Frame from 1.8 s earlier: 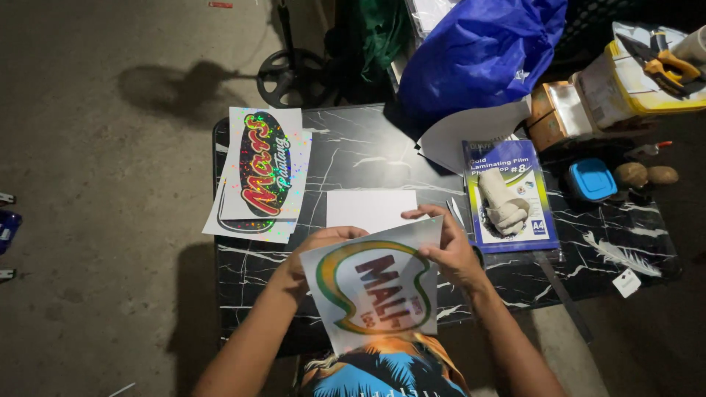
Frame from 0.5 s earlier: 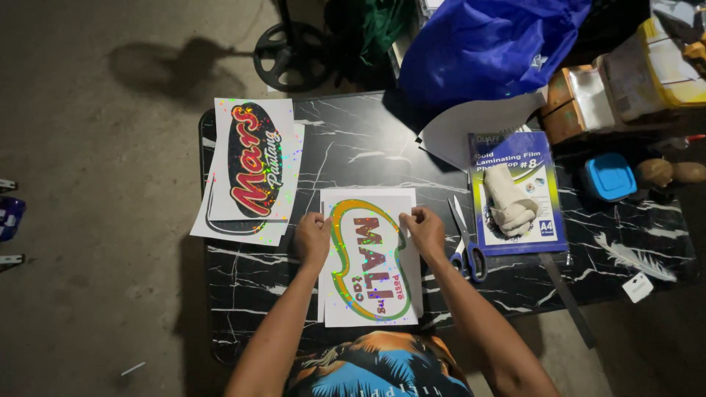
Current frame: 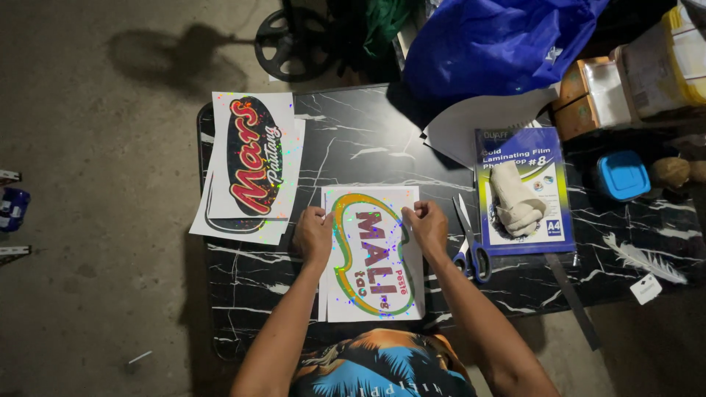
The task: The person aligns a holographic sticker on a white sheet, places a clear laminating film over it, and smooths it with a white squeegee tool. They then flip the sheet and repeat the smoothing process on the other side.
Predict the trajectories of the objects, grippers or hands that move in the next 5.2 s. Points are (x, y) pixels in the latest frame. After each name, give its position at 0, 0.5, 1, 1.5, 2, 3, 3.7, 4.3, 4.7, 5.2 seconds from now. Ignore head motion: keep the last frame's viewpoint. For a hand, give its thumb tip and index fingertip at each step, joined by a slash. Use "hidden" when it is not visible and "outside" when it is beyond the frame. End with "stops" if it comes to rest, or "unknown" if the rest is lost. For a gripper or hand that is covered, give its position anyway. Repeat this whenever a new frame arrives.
white base sheet: (322, 281) (322, 281) (322, 281) (322, 281) (322, 281) (322, 281) (322, 281) (322, 281) (322, 281) (348, 307)
left hand: (333, 215)/(322, 215) (333, 213)/(322, 214) (333, 212)/(321, 213) (332, 211)/(320, 212) (333, 211)/(321, 212) (332, 212)/(321, 213) (373, 225)/(377, 200) (343, 225)/(341, 200) (345, 224)/(342, 197) (325, 236)/(317, 233)
right hand: (404, 210)/(417, 207) (404, 211)/(417, 208) (402, 208)/(416, 207) (402, 208)/(416, 207) (402, 208)/(416, 206) (394, 219)/(377, 200) (386, 221)/(378, 202) (357, 219)/(347, 194) (423, 220)/(428, 193) (408, 237)/(416, 225)

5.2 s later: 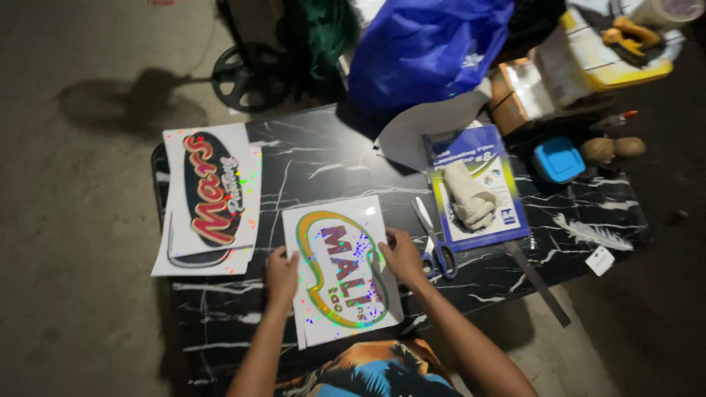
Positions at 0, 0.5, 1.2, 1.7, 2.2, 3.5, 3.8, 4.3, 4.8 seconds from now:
holographic MALI sticker sheet: (343, 271) (334, 256) (330, 219) (327, 203) (327, 203) (327, 202) (336, 207) stops
white base sheet: (300, 320) hidden hidden hidden hidden hidden hidden (287, 210) (287, 210)
white slotted squeegee: hidden hidden hidden hidden (450, 135) (450, 148) (469, 202) (351, 290) (347, 280)
left hand: (298, 253)/(290, 252) (291, 212)/(294, 211) (370, 198)/(370, 199) (409, 159)/(404, 155) (427, 151)/(416, 137) (378, 272)/(371, 259) (360, 298)/(353, 267) (333, 304)/(332, 278) (330, 310)/(334, 292)
right hand: (379, 245)/(385, 232) (420, 201)/(426, 199) (432, 137)/(419, 124) (438, 144)/(434, 128) (450, 144)/(453, 132) (462, 171)/(459, 165) (477, 222)/(476, 209) (366, 302)/(345, 285) (348, 294)/(340, 278)

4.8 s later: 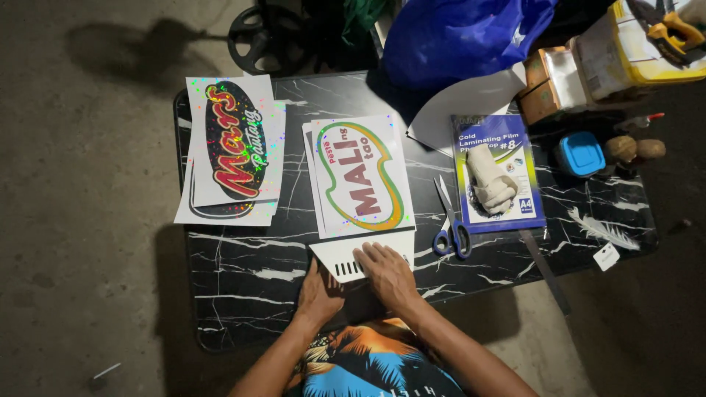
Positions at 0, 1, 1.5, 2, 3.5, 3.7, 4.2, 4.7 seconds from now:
holographic MALI sticker sheet: (362, 179) (362, 179) (362, 179) (362, 179) (393, 263) (391, 256) (391, 256) (373, 178)
white slotted squeegee: (364, 254) (370, 253) (370, 246) (372, 245) hidden (327, 247) (369, 251) (378, 255)
left hand: (344, 283)/(348, 265) (343, 291)/(347, 270) (347, 287)/(348, 260) (302, 317)/(301, 304) (332, 251)/(334, 247) (324, 286)/(322, 283) (318, 247)/(310, 227) (339, 201)/(331, 193)
right hand: (365, 267)/(357, 251) (377, 269)/(363, 252) (373, 261)/(362, 243) (383, 258)/(375, 244) (374, 265)/(368, 245) (374, 265)/(373, 248) (373, 263)/(366, 246) (377, 265)/(371, 249)

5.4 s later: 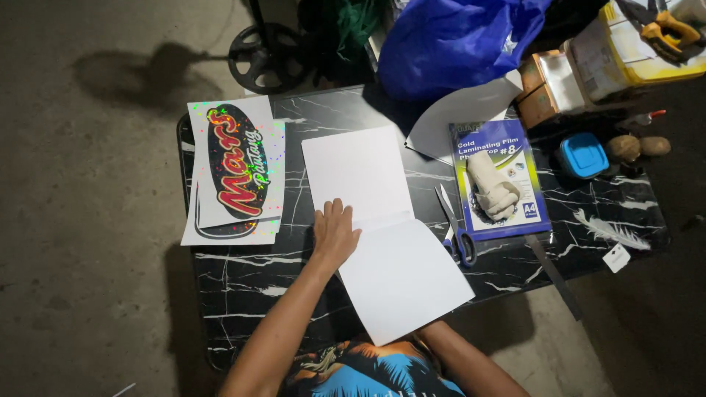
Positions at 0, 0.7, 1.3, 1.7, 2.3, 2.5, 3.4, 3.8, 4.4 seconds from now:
holographic MALI sticker sheet: (403, 279) (396, 237) (382, 198) (376, 198) (368, 187) (367, 187) (364, 164) (368, 187) (363, 184)
white slotted squeegee: (372, 273) (363, 273) (374, 233) (374, 237) (369, 225) (369, 222) (366, 191) (373, 219) (367, 205)
white sticker backing paper: hidden (375, 210) (361, 192) (362, 183) (368, 158) (370, 155) (365, 131) (373, 156) (367, 139)
left hand: (359, 233)/(349, 211) (354, 208)/(350, 201) (348, 182)/(344, 177) (346, 179)/(343, 172) (341, 170)/(342, 163) (335, 164)/(339, 158) (342, 140)/(335, 131) (342, 158)/(344, 155) (346, 150)/(338, 142)
right hand: (385, 291)/(383, 273) (387, 281)/(389, 274) (375, 245)/(366, 229) (376, 250)/(368, 235) (370, 237)/(365, 222) (369, 232)/(364, 218) (367, 206)/(361, 186) (376, 230)/(368, 214) (372, 231)/(362, 201)

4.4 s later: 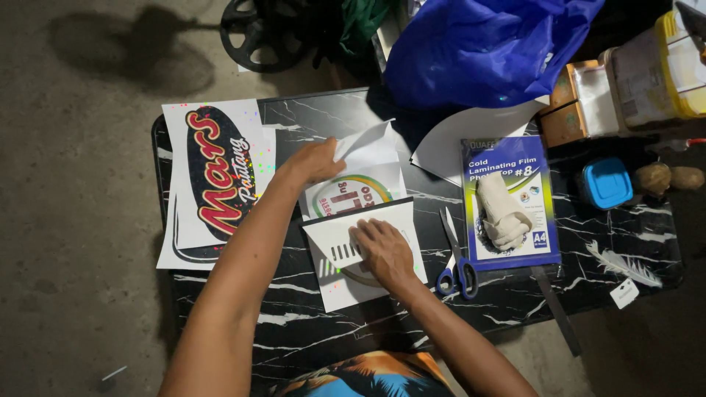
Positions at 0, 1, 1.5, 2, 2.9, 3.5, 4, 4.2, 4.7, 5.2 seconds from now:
white slotted squeegee: (359, 232) (354, 214) (352, 206) (351, 202) (337, 215) (348, 205) (336, 177) (328, 160) (368, 276) (347, 217)
white sticker backing paper: (362, 148) (354, 136) (343, 136) (281, 70) (504, 164) (475, 175) stops
left hand: (338, 163)/(329, 153) (329, 142)/(322, 134) (320, 127)/(318, 126) (240, 78)/(244, 88) (465, 178)/(445, 150) (352, 270)/(338, 244) (351, 275)/(337, 244) (346, 279)/(335, 245) (333, 295)/(317, 273) (332, 297)/(320, 270)
right hand: (363, 259)/(353, 228) (358, 246)/(346, 208) (357, 242)/(348, 204) (356, 237)/(347, 201) (340, 224)/(343, 211) (349, 237)/(344, 203) (338, 191)/(331, 175) (337, 161)/(326, 155) (378, 282)/(361, 265) (351, 235)/(348, 215)

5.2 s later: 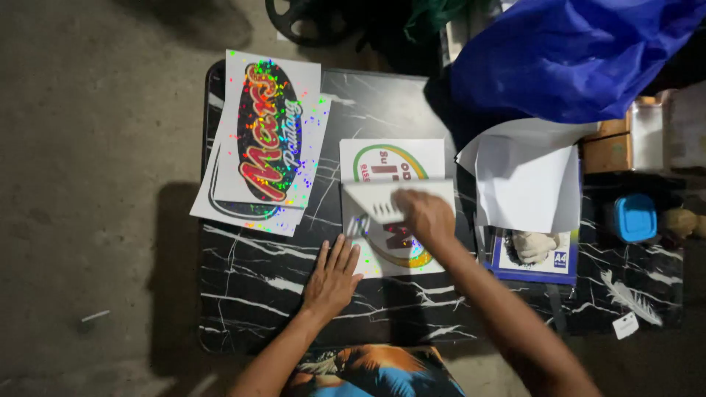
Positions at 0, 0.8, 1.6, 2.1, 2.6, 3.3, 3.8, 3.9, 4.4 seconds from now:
white slotted squeegee: (395, 200) (399, 271) (394, 221) (383, 139) (399, 278) (382, 153) (483, 231) (481, 251) (454, 288)
left hand: (363, 276)/(355, 247) (351, 272)/(337, 246) (353, 276)/(342, 242) (350, 274)/(346, 246) (345, 276)/(340, 257) (353, 277)/(351, 246) (373, 266)/(372, 243) (365, 226)/(360, 200) (355, 196)/(338, 169)
right hand: (395, 218)/(397, 198) (414, 280)/(397, 259) (396, 231)/(392, 212) (394, 143)/(383, 136) (406, 285)/(396, 265) (398, 161)/(387, 151) (487, 254)/(486, 240) (487, 269)/(484, 261) (461, 300)/(458, 295)

